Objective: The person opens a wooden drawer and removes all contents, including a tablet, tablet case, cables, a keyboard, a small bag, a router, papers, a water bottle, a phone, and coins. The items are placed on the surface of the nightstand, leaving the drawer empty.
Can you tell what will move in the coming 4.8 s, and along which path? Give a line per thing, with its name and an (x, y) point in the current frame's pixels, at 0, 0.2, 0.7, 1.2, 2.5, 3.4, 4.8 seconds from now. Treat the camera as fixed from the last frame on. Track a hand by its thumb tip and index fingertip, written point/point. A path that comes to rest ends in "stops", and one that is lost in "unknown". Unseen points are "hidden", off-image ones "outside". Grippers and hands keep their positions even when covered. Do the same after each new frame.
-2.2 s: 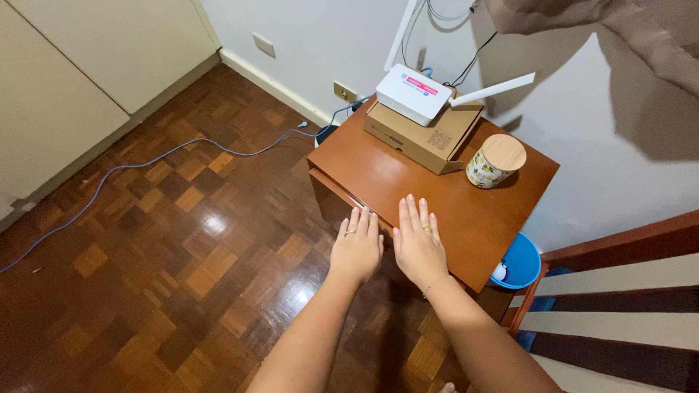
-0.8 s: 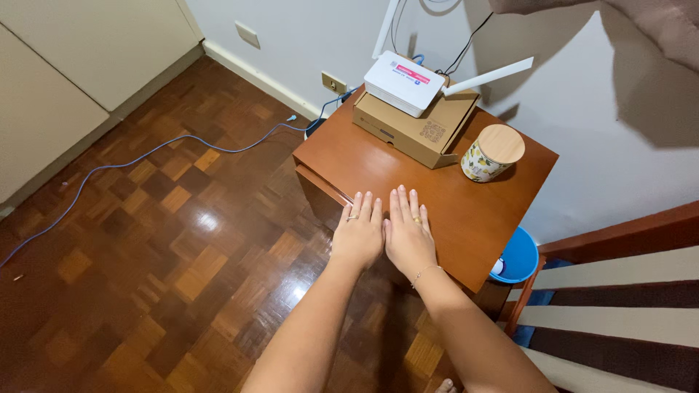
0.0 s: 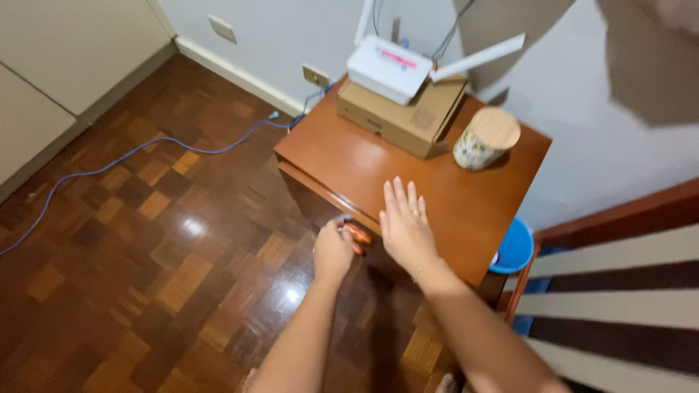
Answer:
wooden drawer: (344, 222) (344, 222) (354, 227) (349, 233) (327, 279) (332, 273) (332, 273)
gray drawstring pouch with black strap: hidden hidden hidden hidden (380, 314) (383, 315) (439, 185)
left hand: (345, 229)/(346, 226) (347, 230)/(348, 236) (338, 227)/(357, 225) (332, 241)/(342, 239) (287, 314)/(296, 308) (362, 288)/(360, 284) (413, 234)/(402, 229)
right hand: (382, 215)/(389, 185) (380, 219)/(385, 193) (391, 221)/(388, 197) (390, 222)/(389, 195) (389, 223)/(389, 196) (387, 346)/(376, 318) (475, 185)/(466, 217)

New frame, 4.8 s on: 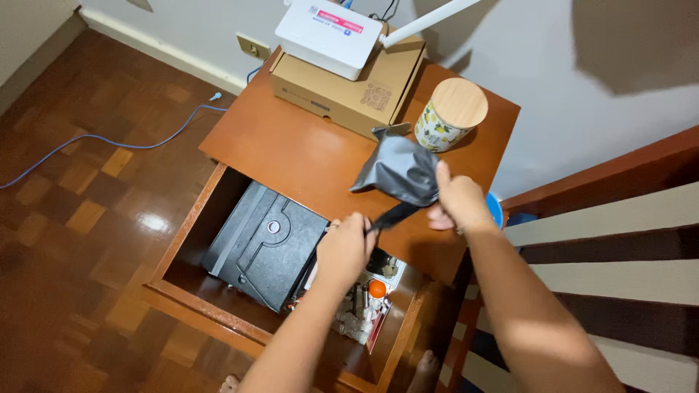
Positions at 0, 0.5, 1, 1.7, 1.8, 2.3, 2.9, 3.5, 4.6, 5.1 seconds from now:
black tablet with pink edge: (315, 267) (315, 267) (336, 248) (307, 262) (283, 258) (283, 170) (297, 152) (297, 152) (297, 152) hidden
black tablet case with gray band: (268, 242) (268, 242) (268, 242) (268, 242) (268, 242) (268, 242) (268, 242) (267, 240) (246, 194) (293, 150)
left hand: (378, 229)/(365, 224) (379, 179)/(373, 167) (327, 261)/(318, 255) (289, 267)/(279, 273) (260, 266)/(254, 270) (285, 190)/(290, 189) (264, 218)/(255, 229) (262, 248)/(243, 273) (179, 177)/(164, 163) (210, 160)/(197, 139)
right hand: (442, 165)/(434, 200) (396, 182)/(397, 152) (409, 162)/(405, 156) (342, 216)/(341, 203) (337, 214)/(336, 202) (341, 175)/(346, 159) (342, 226)/(331, 223) (313, 270)/(318, 258) (335, 219)/(327, 210) (355, 183)/(352, 184)

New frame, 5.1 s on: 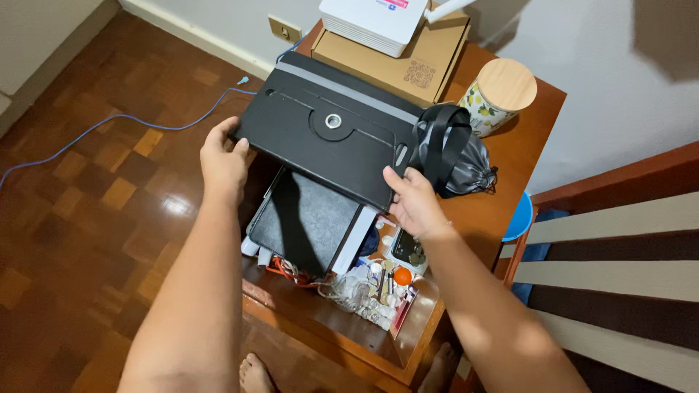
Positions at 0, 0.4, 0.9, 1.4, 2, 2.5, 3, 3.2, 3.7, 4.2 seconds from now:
plain black folio case: (306, 222) (311, 215) (306, 220) (293, 225) (235, 288) (333, 124) (331, 131) stops
white plastic packaging tray: hidden hidden hidden hidden (320, 200) (320, 200) (320, 200) (321, 200) (319, 217) (315, 200)
left hand: (244, 138)/(233, 117) (295, 230)/(255, 211) (283, 219)/(243, 233) (259, 213)/(241, 215) (166, 228)/(167, 223) (240, 148)/(233, 122) (280, 208)/(274, 207) (303, 198)/(280, 190) (307, 234)/(307, 235) (260, 212)/(274, 219)
right hand: (389, 167)/(384, 168) (399, 193)/(377, 231) (346, 256)/(351, 246) (345, 237)/(352, 235) (332, 297)/(327, 265) (386, 168)/(384, 160) (401, 204)/(401, 219) (366, 257)/(368, 269) (342, 246)/(347, 240) (343, 241)/(338, 218)

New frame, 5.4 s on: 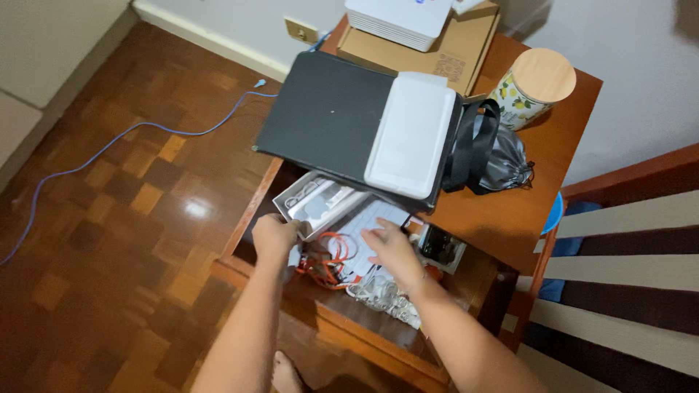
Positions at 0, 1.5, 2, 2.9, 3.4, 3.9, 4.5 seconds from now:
open white phone box: (319, 203) (330, 109) stops
white keyboard: (366, 235) (366, 235) (363, 231) (378, 254) (375, 292) (393, 326) (428, 135)
bundle of orange, black and white cables: (328, 262) (328, 262) (332, 243) (314, 248) (314, 250) (314, 246) (339, 260)
left hand: (299, 224)/(291, 229) (309, 145)/(304, 154) (329, 245)/(325, 246) (318, 246)/(300, 243) (296, 276)/(305, 282) (320, 243)/(315, 244) (348, 232)/(338, 231)
right hand: (363, 232)/(375, 218) (402, 250)/(395, 244) (385, 240)/(384, 234) (406, 253)/(410, 245) (415, 283)/(402, 277) (447, 287)/(425, 286) (470, 126)/(462, 119)

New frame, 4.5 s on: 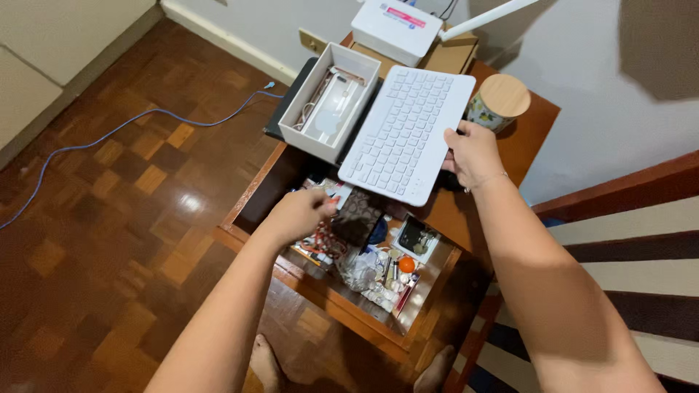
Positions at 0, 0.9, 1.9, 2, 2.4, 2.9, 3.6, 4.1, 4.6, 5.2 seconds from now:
bundle of orange, black and white cables: (324, 231) (332, 219) (437, 33) (435, 41) (417, 113) stops
brown patterned wallet: (356, 218) (356, 218) (356, 218) (356, 218) (356, 218) (356, 218) (365, 223) (392, 253) (464, 216) (463, 211)
left hand: (335, 210)/(326, 210) (293, 182)/(301, 188) (308, 58)/(329, 61) (321, 55)/(341, 61) (363, 130)/(356, 112) (299, 193)/(294, 202) (347, 229)/(335, 235) (363, 249)/(360, 265) (422, 220)/(429, 237) (323, 235)/(316, 234)
right hand: (445, 131)/(440, 126) (343, 223)/(343, 218) (486, 4)/outside (491, 32)/(485, 25) (428, 118)/(434, 125) (381, 229)/(382, 230) (368, 226)/(380, 231) (400, 255)/(404, 256) (475, 208)/(467, 210) (397, 249)/(396, 249)

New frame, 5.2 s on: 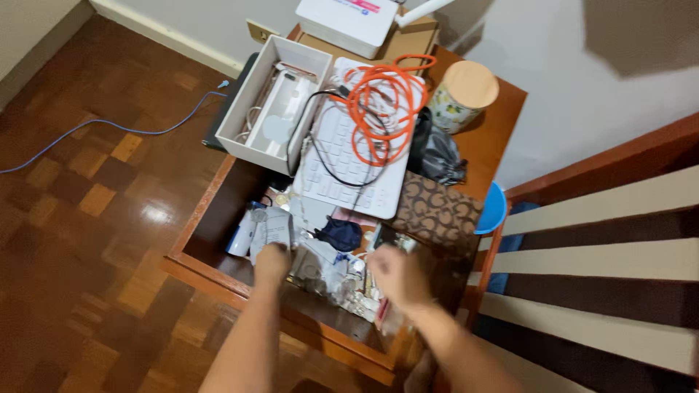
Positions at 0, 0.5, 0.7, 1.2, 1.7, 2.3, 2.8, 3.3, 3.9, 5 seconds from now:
white card sleeve and navy pouch: (325, 222) (313, 214) (312, 218) (287, 227) (266, 243) (300, 298) (376, 312) (491, 245) (536, 154) (517, 49)
white box lid holding a black device: (395, 242) (395, 242) (395, 242) (394, 242) (380, 238) (356, 286) (411, 275) (470, 189) (528, 122) (522, 52)
left hand: (292, 247)/(285, 246) (311, 198)/(300, 189) (321, 217)/(313, 222) (283, 238)/(273, 233) (268, 251)/(265, 236) (284, 301)/(287, 268) (343, 316)/(325, 266) (451, 265)/(409, 226) (467, 188)/(432, 165) (457, 109)/(447, 92)
right hand: (371, 259)/(370, 258) (333, 208)/(330, 206) (327, 216)/(326, 216) (390, 237)/(385, 242) (376, 247)/(379, 247) (351, 288)/(360, 265) (408, 289)/(397, 270) (476, 193)/(465, 188) (521, 135)/(512, 139) (519, 22)/(516, 49)

